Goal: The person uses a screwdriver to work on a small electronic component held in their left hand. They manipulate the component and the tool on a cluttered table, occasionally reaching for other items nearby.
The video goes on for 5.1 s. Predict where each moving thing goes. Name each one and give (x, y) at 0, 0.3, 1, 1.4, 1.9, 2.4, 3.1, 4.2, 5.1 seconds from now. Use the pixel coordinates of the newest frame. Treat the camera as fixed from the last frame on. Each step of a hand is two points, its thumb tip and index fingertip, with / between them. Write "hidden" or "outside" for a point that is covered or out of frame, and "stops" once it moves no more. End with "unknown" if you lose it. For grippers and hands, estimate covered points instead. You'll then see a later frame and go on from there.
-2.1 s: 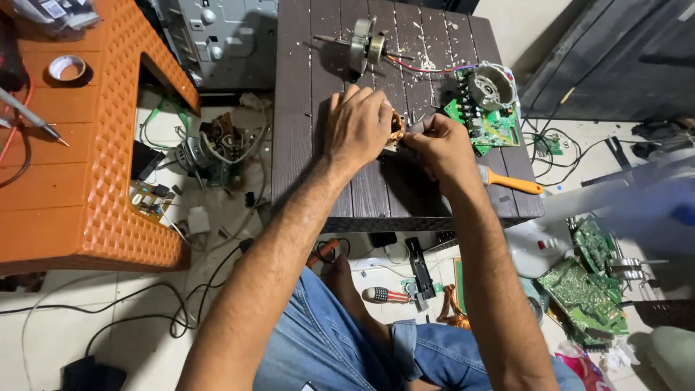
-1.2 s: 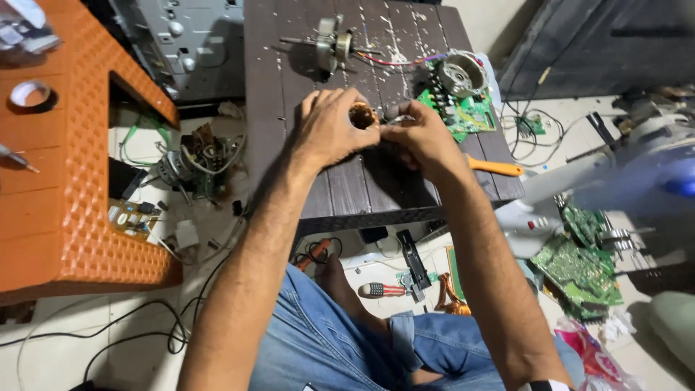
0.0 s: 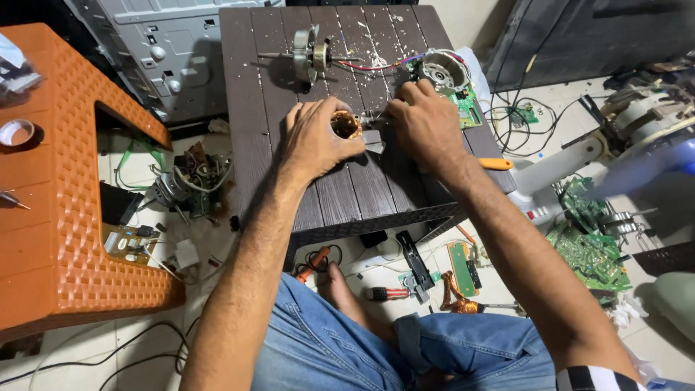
red-handled screwdriver: (384, 119) (385, 131) (385, 161) (383, 160) (383, 164) (382, 162) (395, 151) (372, 153) (369, 148)
left hand: (365, 144)/(347, 117) (365, 146)/(347, 118) (374, 143)/(349, 114) (374, 148)/(349, 114) (369, 159)/(352, 115) (370, 158)/(359, 105) (368, 158)/(364, 118) (369, 156)/(358, 114) (366, 155)/(358, 114)
right hand: (394, 116)/(393, 114) (406, 101)/(406, 95) (388, 167)/(384, 161) (388, 164)/(381, 159) (380, 168)/(377, 162) (382, 170)/(379, 165) (395, 155)/(395, 151) (376, 161)/(373, 163) (372, 158)/(373, 161)

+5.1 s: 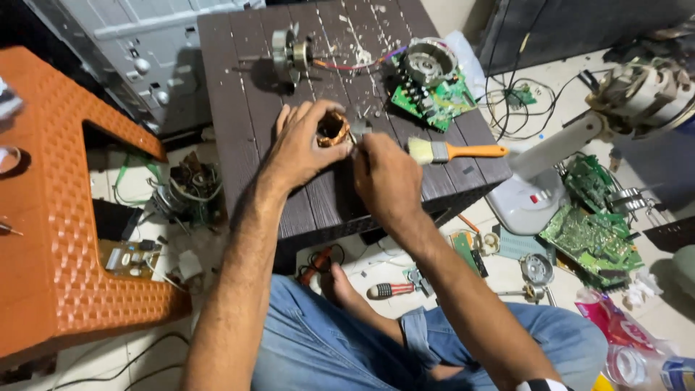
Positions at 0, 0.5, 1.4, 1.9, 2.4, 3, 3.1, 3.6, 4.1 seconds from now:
red-handled screwdriver: (355, 144) (355, 143) (358, 118) (362, 143) (368, 169) stops
left hand: (352, 153)/(341, 111) (350, 152)/(342, 112) (353, 163)/(339, 115) (333, 108)/(340, 120) (326, 110)/(336, 122) (324, 115)/(337, 124) (328, 115)/(337, 123) (328, 114)/(338, 122) (326, 112)/(333, 125)
right hand: (359, 155)/(360, 158) (363, 154)/(361, 155) (354, 129)/(355, 124) (347, 138)/(360, 141) (354, 141)/(357, 143) (351, 126)/(358, 132) (349, 128)/(356, 132) (350, 139)/(354, 139) (349, 124)/(364, 128)

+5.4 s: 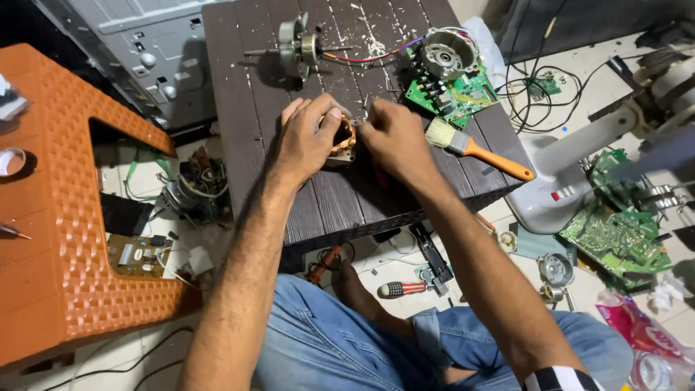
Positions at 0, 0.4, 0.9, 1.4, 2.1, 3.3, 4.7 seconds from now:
copper-wound motor stator: (342, 138) (343, 142) (348, 120) (342, 120) (309, 103) (338, 149) (313, 136)
small grey sandpaper piece: (359, 123) (366, 100) (378, 89) (382, 85) (374, 103) (374, 99) (372, 105)
left hand: (340, 112)/(346, 117) (354, 116)/(351, 110) (355, 99)/(330, 90) (346, 84)/(338, 83) (272, 79)/(309, 76) (360, 107)/(340, 93) (319, 142)/(310, 100)
right hand: (362, 130)/(368, 133) (384, 100)/(393, 105) (393, 100)/(384, 86) (388, 107)/(382, 84) (381, 110)/(377, 85) (384, 104)/(392, 69) (380, 107)/(381, 101)

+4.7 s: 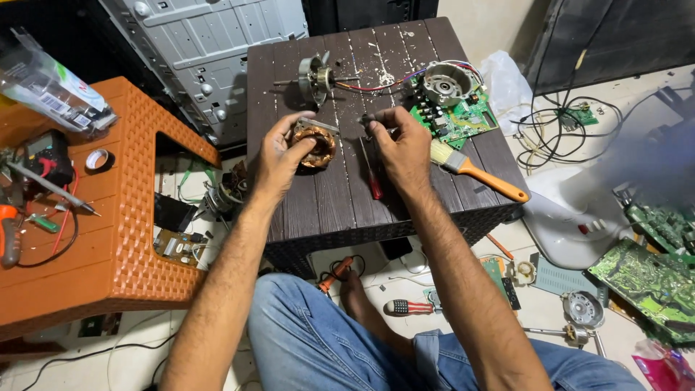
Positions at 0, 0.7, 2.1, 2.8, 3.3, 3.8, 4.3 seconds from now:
copper-wound motor stator: (313, 144) (328, 147) (333, 150) stops
small grey sandpaper piece: (367, 122) (357, 131) (353, 137) (343, 131) (344, 131) (350, 136) (350, 138)
left hand: (317, 149)/(313, 116) (326, 141)/(331, 110) (328, 135)/(334, 138) (325, 126)/(329, 142) stops
right hand: (374, 124)/(374, 118) (361, 132)/(367, 116) (351, 141)/(356, 120) (341, 131)/(348, 132) (349, 138)/(347, 136) (352, 140)/(355, 144) (353, 141)/(368, 151)

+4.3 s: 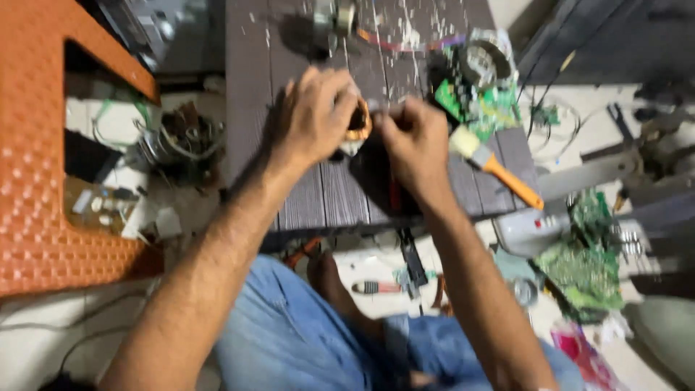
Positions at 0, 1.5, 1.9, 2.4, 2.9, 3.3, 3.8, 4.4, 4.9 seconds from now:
left hand: (352, 89)/(345, 110) (357, 88)/(354, 109) (357, 92)/(354, 114) (361, 92)/(360, 114) (358, 93)/(356, 112) (359, 92)/(350, 117) (362, 98)/(356, 106) (363, 97)/(359, 110) (358, 98)/(354, 111)
right hand: (380, 117)/(396, 133) (382, 134)/(379, 133) (384, 105)/(382, 105) (387, 116)/(389, 116) (377, 124)/(391, 135) (379, 117)/(403, 133) (381, 123)/(387, 129) stops

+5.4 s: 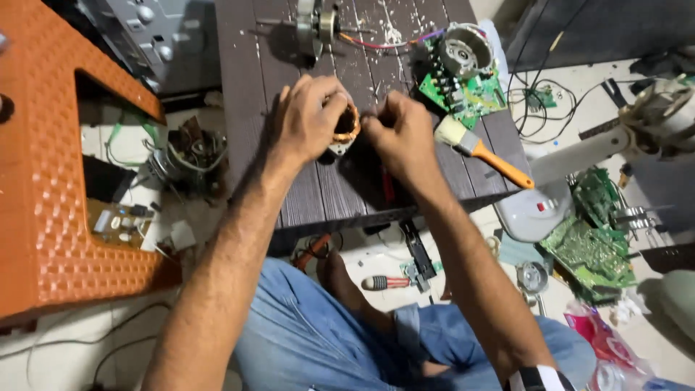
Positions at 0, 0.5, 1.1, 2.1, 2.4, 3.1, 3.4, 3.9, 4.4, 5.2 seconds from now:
red-handled screwdriver: (387, 182) (387, 182) (387, 182) (372, 142) (372, 144) (373, 147) stops
small grey sandpaper piece: (366, 115) (367, 114) (381, 94) (359, 112) (360, 111) (363, 115) stops
right hand: (367, 121)/(374, 122) (366, 122)/(375, 124) (382, 101)/(385, 96) (369, 153)/(357, 122) (369, 158)/(356, 124) (373, 162)/(361, 133) (370, 161)/(356, 128) (367, 166)/(355, 129) stops

